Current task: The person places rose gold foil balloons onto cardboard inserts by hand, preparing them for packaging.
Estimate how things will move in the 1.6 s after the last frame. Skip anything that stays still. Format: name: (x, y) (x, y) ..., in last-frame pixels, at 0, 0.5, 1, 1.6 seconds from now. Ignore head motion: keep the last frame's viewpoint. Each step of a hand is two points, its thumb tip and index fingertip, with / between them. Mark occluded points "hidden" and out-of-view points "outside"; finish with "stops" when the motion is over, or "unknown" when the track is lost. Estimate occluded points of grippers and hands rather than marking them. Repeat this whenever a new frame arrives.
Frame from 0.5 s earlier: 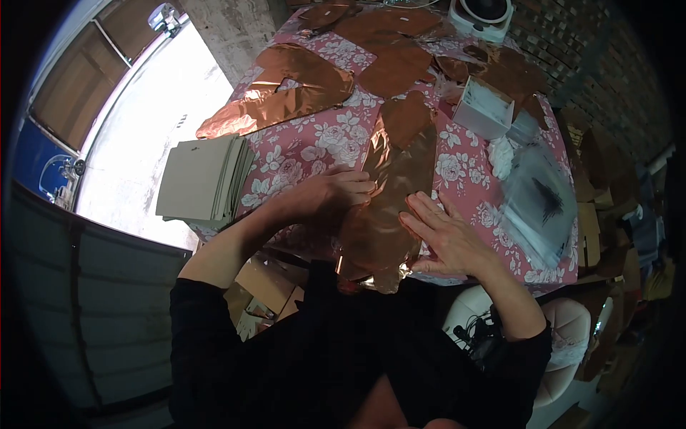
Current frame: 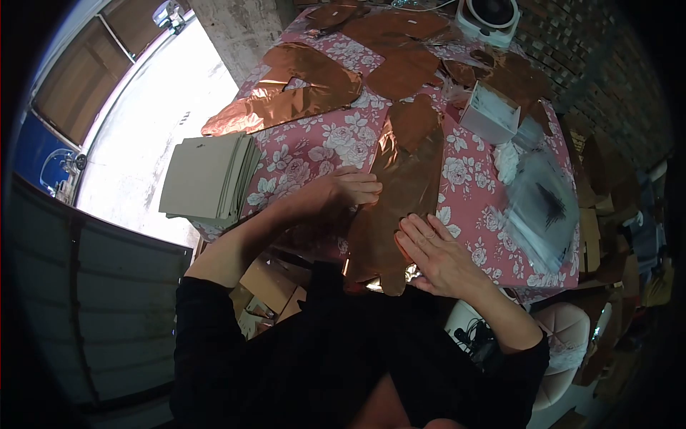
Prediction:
left hand: (355, 212)/(373, 201) (356, 214)/(370, 201) (366, 209)/(378, 195) (373, 233)/(383, 201)
right hand: (417, 283)/(401, 235) (414, 277)/(404, 237) (411, 252)/(407, 234) (427, 263)/(428, 226)

